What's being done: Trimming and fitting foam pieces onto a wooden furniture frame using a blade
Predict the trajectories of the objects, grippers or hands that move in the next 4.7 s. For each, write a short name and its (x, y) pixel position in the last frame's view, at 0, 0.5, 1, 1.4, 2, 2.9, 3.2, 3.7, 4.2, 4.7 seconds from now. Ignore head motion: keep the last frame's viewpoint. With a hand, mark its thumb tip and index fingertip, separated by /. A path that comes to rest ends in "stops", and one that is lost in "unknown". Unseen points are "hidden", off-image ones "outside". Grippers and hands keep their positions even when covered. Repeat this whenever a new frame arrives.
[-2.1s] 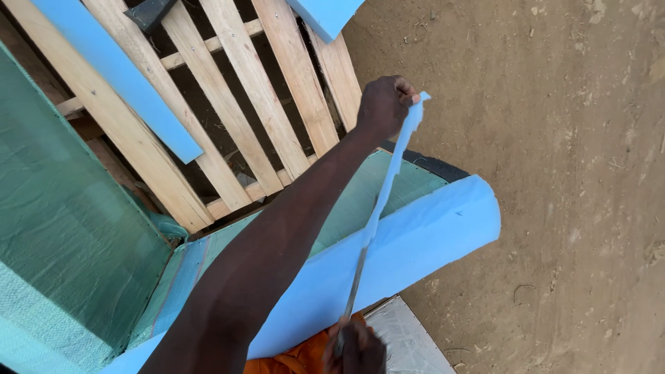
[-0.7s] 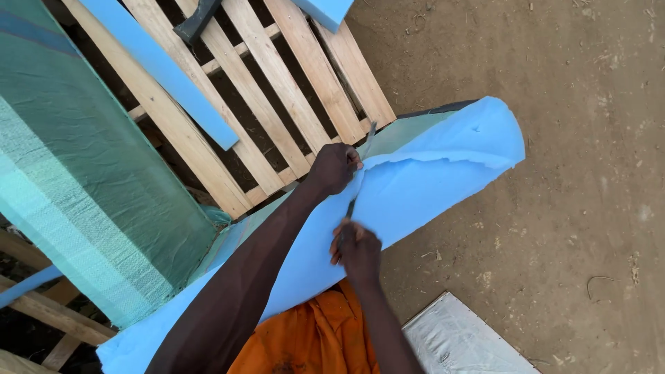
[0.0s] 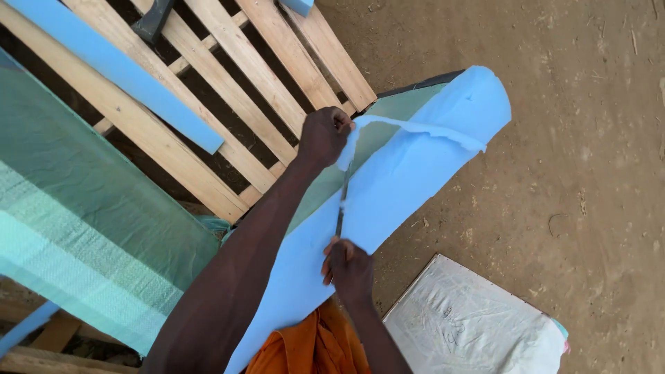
long thin knife: (344, 197) (468, 153) (495, 74) (504, 69) (489, 89) (475, 96) (476, 90) (455, 123) (459, 101) (432, 139)
long thin blue foam strip: (405, 125) (230, 97) (250, 108) (250, 108) (250, 108) hidden hidden hidden hidden hidden
left hand: (352, 123)/(350, 129) (298, 145)/(276, 115) (402, 194)/(392, 160) (401, 196)/(391, 162) (401, 196)/(393, 163) (400, 196)/(392, 164) (400, 195)/(391, 163) (400, 196)/(391, 163) (401, 197)/(392, 166) (394, 196)/(384, 165)
right hand: (336, 239)/(325, 260) (440, 194)/(424, 197) (474, 118)/(458, 119) (480, 110)/(461, 115) (465, 128)/(448, 138) (454, 138)/(437, 147) (454, 136)/(438, 143) (436, 162)/(420, 172) (442, 140)/(426, 153) (417, 185)/(401, 195)

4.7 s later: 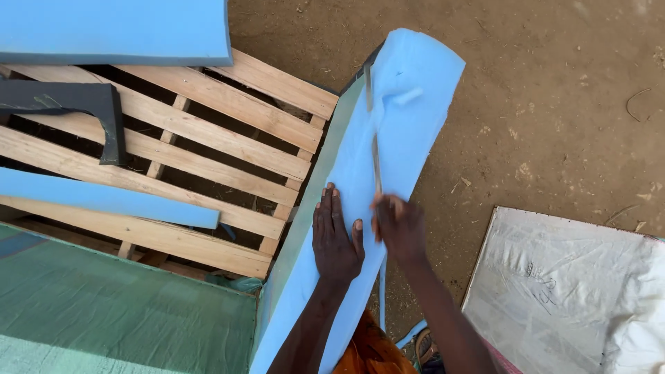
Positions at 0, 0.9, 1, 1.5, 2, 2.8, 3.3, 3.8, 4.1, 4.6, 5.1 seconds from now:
long thin knife: (374, 140) (355, 213) (356, 198) (349, 175) (337, 226) (327, 261) (328, 301) (321, 272) (314, 318) (311, 286) (308, 309)
left hand: (360, 218)/(337, 192) (331, 232)/(310, 206) (316, 265)/(292, 243) (318, 284)/(295, 259) (315, 281)/(291, 257) (301, 345)/(274, 323) (302, 338)/(275, 318) (298, 343)/(273, 321) (292, 344)/(272, 318) (271, 336)/(269, 323) (301, 273)/(296, 276)
right hand: (380, 196)/(370, 213) (367, 262)/(359, 284) (371, 252)/(361, 268) (359, 229)/(349, 245) (347, 284)/(341, 302) (335, 320)/(328, 335) (332, 359)/(320, 372) (328, 325)/(318, 338) outside (318, 338)/(307, 348) (307, 362)/(297, 373)

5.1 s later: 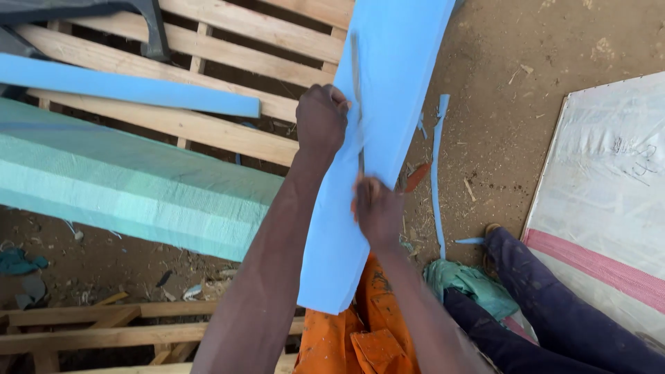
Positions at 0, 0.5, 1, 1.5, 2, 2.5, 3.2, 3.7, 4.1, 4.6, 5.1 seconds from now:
long thin knife: (359, 119) (349, 164) (341, 140) (327, 196) (321, 248) (347, 217) outside outside outside (394, 62) (383, 92)
short blue foam strip: (351, 119) (345, 128) (343, 140) (323, 131) (316, 141) hidden hidden hidden hidden hidden hidden
left hand: (348, 104)/(343, 105) (339, 103)/(337, 107) (333, 100)/(331, 105) (302, 93)/(308, 96) (278, 261)/(280, 255) (298, 283)/(291, 271) (350, 214)/(319, 187) stops
right hand: (364, 177)/(354, 195) (354, 215)/(342, 230) (355, 196)/(344, 214) (342, 257)/(345, 280) (329, 309)/(330, 324) (358, 284)/(352, 293) outside/(403, 10) outside/(404, 13) (416, 33)/(414, 52) (417, 107)/(418, 118) (429, 131)/(430, 149)

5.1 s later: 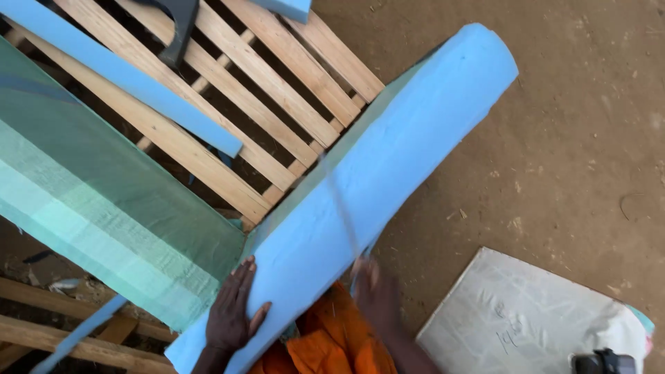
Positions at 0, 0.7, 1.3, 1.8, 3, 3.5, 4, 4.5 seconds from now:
long thin knife: (342, 213) (391, 195) (376, 168) (352, 168) (337, 171) (322, 191) (308, 218) (316, 192)
small oval blue foam scrap: hidden hidden hidden hidden (381, 174) (362, 178) (339, 161) (298, 100)
left hand: (270, 303)/(253, 265) (305, 254)/(275, 220) (300, 213)/(284, 188) (337, 150)/(339, 154) (357, 174)/(352, 180) (344, 167)/(340, 172) (324, 146)/(322, 152) (310, 199)/(308, 202)
right hand: (361, 266)/(357, 276) (394, 256)/(386, 269) (360, 217)/(355, 226) (343, 213)/(331, 230) (326, 210)/(318, 228) (310, 229)/(300, 262) (298, 261)/(290, 276) (303, 236)/(293, 263)

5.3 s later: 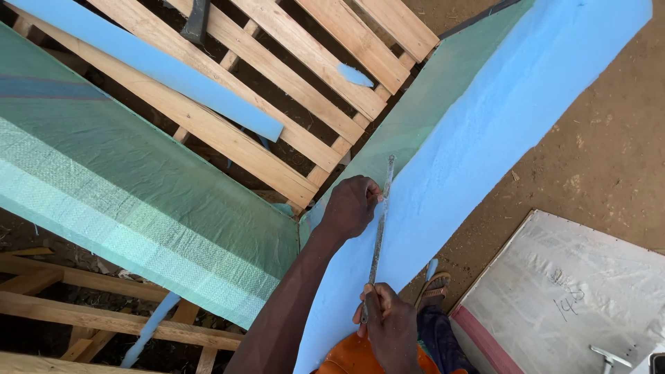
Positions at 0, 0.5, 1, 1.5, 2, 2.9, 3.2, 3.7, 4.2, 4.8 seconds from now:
long thin knife: (380, 229) (373, 211) (342, 275) (337, 263) (405, 208) (394, 209) (384, 242) (372, 220) (354, 273) (370, 132)
small blue foam sliver: hidden (372, 197) (361, 196) (336, 154) (306, 166) stops
ragged blue foam shaving: hidden hidden hidden hidden hidden hidden (374, 211) (367, 207) (320, 203) (464, 226)
left hand: (379, 195)/(377, 199) (370, 187)/(368, 194) (356, 177)/(357, 184) (320, 164)/(328, 156) (395, 200)/(395, 199) (388, 201)/(384, 206) (372, 198)/(373, 204) (358, 197)/(357, 204) (285, 200)/(279, 175) (430, 235)/(400, 202)
right hand: (366, 289)/(356, 301) (364, 257)/(354, 274) (328, 319)/(327, 340) (338, 314)/(327, 324) (399, 267)/(388, 279) (393, 262)/(383, 280) (386, 297)/(377, 323) (376, 272)/(368, 287) (367, 330)/(369, 359) (419, 174)/(413, 166)

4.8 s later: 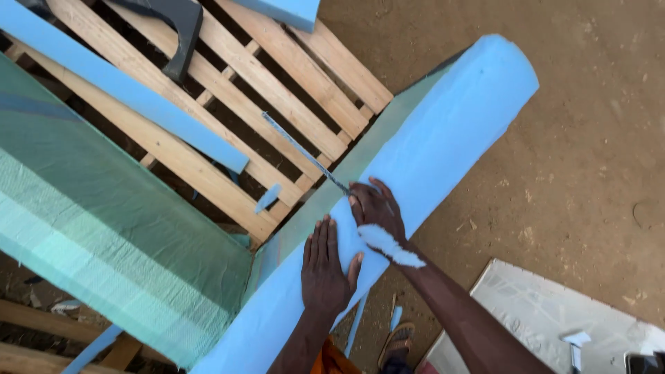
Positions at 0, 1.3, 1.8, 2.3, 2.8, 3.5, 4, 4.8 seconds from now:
long thin knife: (310, 157) (399, 49) (405, 42) (297, 151) (263, 193) outside (255, 362) (295, 311)
narrow blue foam trimming: hidden hidden hidden hidden hidden hidden (241, 365) (261, 369)
left hand: (360, 254)/(333, 221) (429, 164)/(395, 134) (365, 196)/(328, 194) (308, 262)/(272, 262) (305, 251)/(272, 242) outside (235, 372)/(239, 372) outside
right hand: (351, 196)/(349, 190) (437, 68)/(436, 76) (442, 57)/(441, 69) (355, 161)/(346, 163) (310, 194)/(314, 189) outside (286, 345)/(306, 328) (318, 296)/(338, 283)

